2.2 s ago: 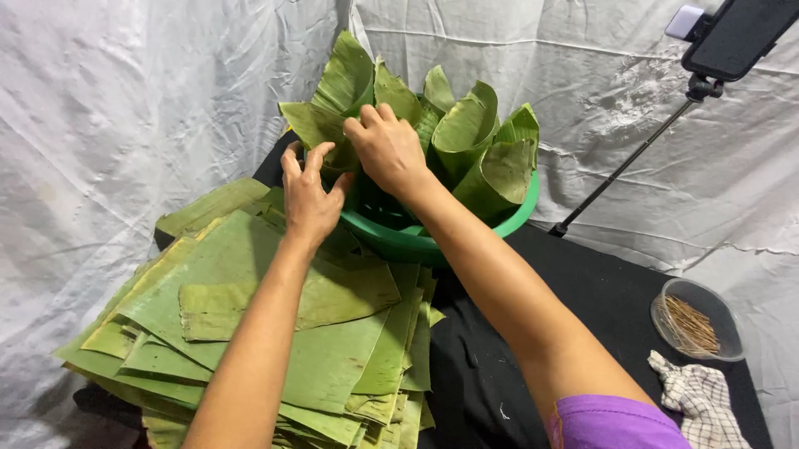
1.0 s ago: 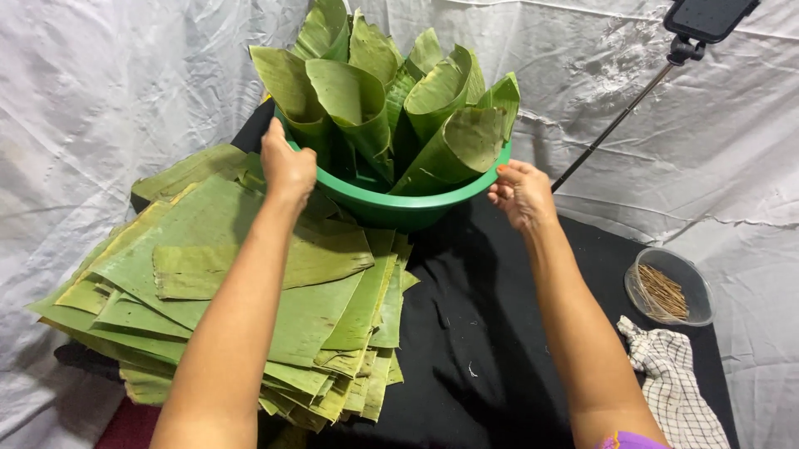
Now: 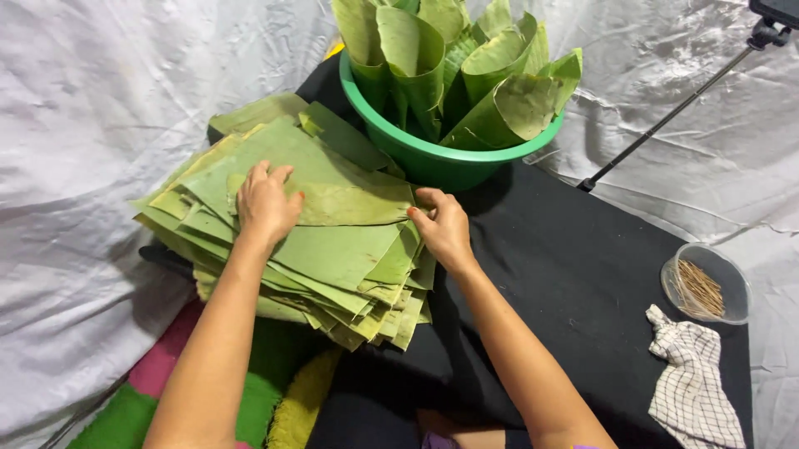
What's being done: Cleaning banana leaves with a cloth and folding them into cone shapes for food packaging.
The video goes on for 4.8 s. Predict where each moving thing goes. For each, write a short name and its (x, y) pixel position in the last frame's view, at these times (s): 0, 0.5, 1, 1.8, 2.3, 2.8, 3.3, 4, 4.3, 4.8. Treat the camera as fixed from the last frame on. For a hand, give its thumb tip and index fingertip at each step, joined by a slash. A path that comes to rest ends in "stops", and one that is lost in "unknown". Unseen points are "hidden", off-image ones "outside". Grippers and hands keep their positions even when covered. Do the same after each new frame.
narrow banana leaf strip: (327, 202) (330, 184) (315, 162) (315, 162) (315, 162) (329, 123) (341, 126) stops
rectangular banana leaf sheet: (306, 237) (306, 237) (306, 237) (297, 224) (306, 214) (310, 214) (309, 203) (316, 166) (328, 201) (360, 197)
left hand: (298, 198)/(292, 172) (276, 195)/(257, 170) (282, 207)/(222, 165) (222, 177)/(210, 166) (291, 172)/(241, 173) (293, 223)/(275, 213) (285, 220)/(270, 200) (284, 202)/(282, 197) (245, 200)/(225, 177) (255, 210)/(270, 168)
right hand: (409, 213)/(418, 194) (423, 198)/(424, 189) (378, 223)/(375, 206) (381, 256)/(392, 227) (392, 224)/(396, 199) (350, 178)/(354, 147) (364, 216)/(363, 196) (412, 217)/(414, 211) (416, 231)/(419, 220) (451, 230)/(456, 215)

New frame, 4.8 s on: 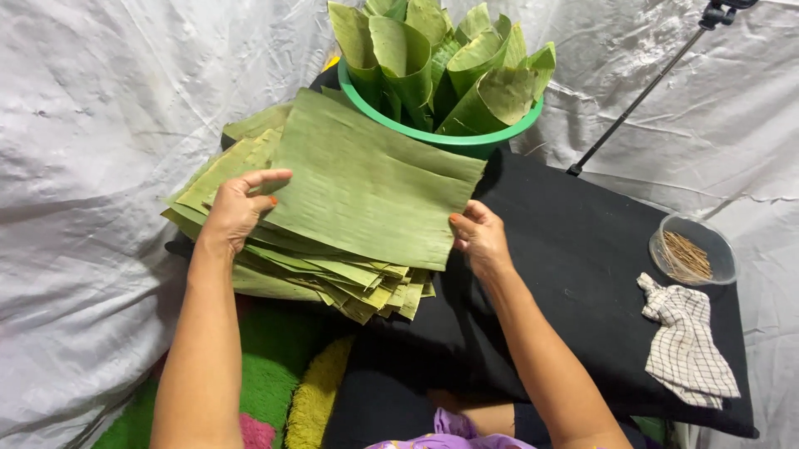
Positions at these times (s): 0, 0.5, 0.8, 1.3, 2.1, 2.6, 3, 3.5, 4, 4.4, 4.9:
rectangular banana leaf sheet: (368, 181) (497, 218) (567, 248) (560, 285) (562, 284) (556, 283) (564, 287) (561, 290) (559, 287) (563, 289) (553, 286)
white checkered cloth: (687, 339) (687, 339) (687, 339) (682, 352) (536, 281) (643, 317) (523, 284) (582, 300) (591, 277) (525, 266) (629, 311)
left hand: (274, 207)/(285, 169) (396, 232)/(416, 196) (469, 251)/(491, 224) (487, 273)/(490, 257) (494, 280)/(493, 260) (495, 280)/(491, 257) (490, 284)/(488, 269) (491, 283)/(492, 260) stops
right hand: (450, 216)/(453, 203) (579, 251)/(584, 242) (652, 289)/(659, 280) (662, 321)/(667, 307) (507, 262)/(514, 242) (631, 296)/(618, 279) (502, 278)/(498, 247) (563, 287)/(557, 264) (586, 257)/(571, 237) (509, 252)/(502, 233) (621, 292)/(613, 275)

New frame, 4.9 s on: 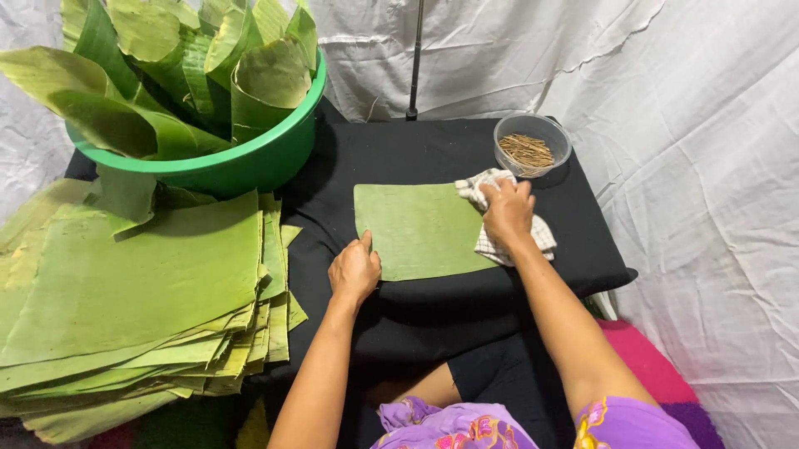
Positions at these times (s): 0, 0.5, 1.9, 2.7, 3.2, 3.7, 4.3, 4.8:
white checkered cloth: (504, 217) (420, 236) (446, 214) (497, 209) (449, 239) (440, 222) (486, 217) (400, 243)
right hand: (493, 203)/(481, 191) (408, 233)/(387, 214) (435, 195)/(421, 180) (484, 200)/(473, 181) (439, 234)/(422, 216) (439, 214)/(416, 196) (478, 215)/(461, 196) (388, 242)/(364, 224)

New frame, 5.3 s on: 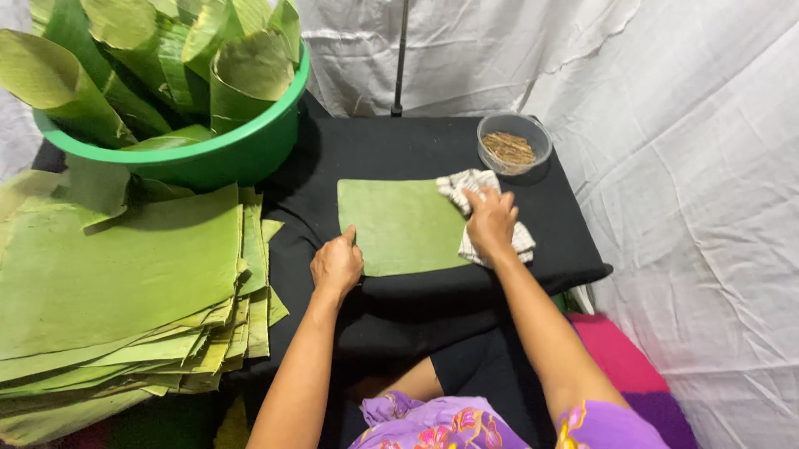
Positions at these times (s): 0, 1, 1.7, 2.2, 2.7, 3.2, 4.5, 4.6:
white checkered cloth: (486, 216) (493, 204) (522, 226) (481, 230) (381, 227) (425, 204) (415, 277) (422, 273)
right hand: (481, 212)/(463, 197) (489, 200)/(467, 188) (515, 221)/(491, 207) (477, 230)/(459, 215) (372, 225)/(350, 213) (417, 203)/(399, 186) (401, 278)/(373, 271) (417, 271)/(388, 265)

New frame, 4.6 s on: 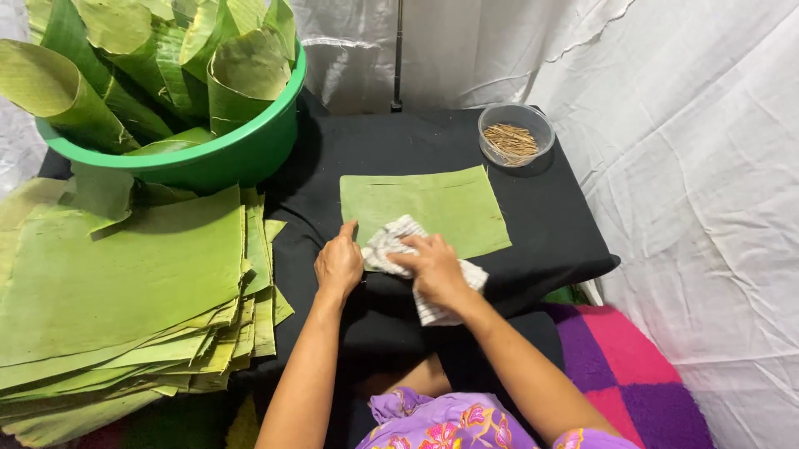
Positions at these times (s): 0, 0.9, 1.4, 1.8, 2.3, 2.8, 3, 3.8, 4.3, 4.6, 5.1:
white checkered cloth: (423, 268) (380, 209) (446, 227) (473, 221) (473, 223) (402, 238) (423, 232) (475, 226) (387, 214) (470, 197) (408, 249)
left hand: (348, 247)/(354, 224) (362, 250)/(333, 212) (357, 249)/(360, 228) (357, 251)/(360, 231) (356, 250)/(355, 229) (357, 248)/(356, 229) stops
right hand: (418, 266)/(389, 261) (363, 206)/(351, 206) (441, 224)/(415, 214) (452, 214)/(439, 194) (468, 219)/(446, 209) (386, 237)/(366, 226) (415, 229)/(392, 220) (472, 223)/(446, 208) (381, 213)/(354, 203) (471, 197)/(442, 180) (389, 249)/(366, 235)

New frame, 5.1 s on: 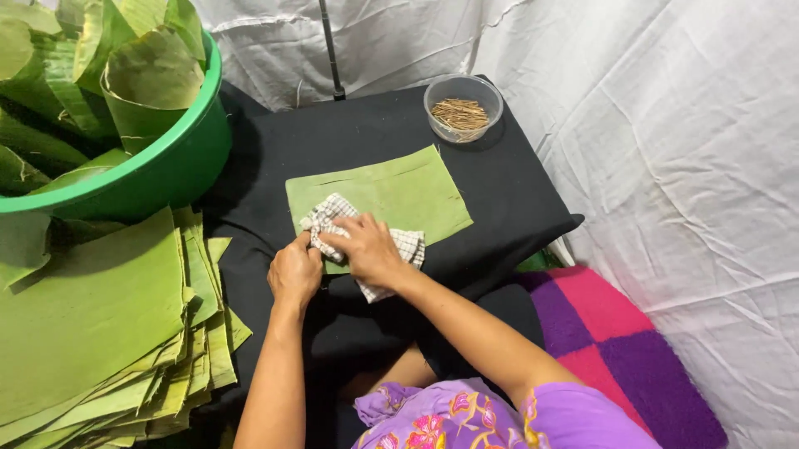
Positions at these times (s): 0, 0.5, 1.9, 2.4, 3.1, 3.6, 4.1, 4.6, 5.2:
rectangular banana leaf sheet: (380, 208) (378, 213) (366, 196) (364, 210) (370, 214) (367, 214) (359, 214) (367, 214) (366, 213)
white checkered cloth: (362, 246) (431, 207) (488, 198) (475, 192) (348, 216) (354, 206) (431, 189) (351, 210) (347, 224)
left hand: (311, 253)/(314, 235) (311, 256)/(310, 234) (299, 225)/(287, 210) (286, 211)/(290, 205) (290, 222)/(294, 216) (289, 224)/(291, 210) (286, 224)/(287, 210) (292, 230)/(290, 213) (296, 234)/(289, 210)
right hand: (346, 248)/(319, 237) (418, 205)/(399, 182) (423, 197)/(429, 183) (478, 195)/(468, 176) (330, 230)/(315, 203) (350, 229)/(317, 199) (434, 194)/(406, 177) (354, 213)/(319, 197) (350, 225)/(312, 209)

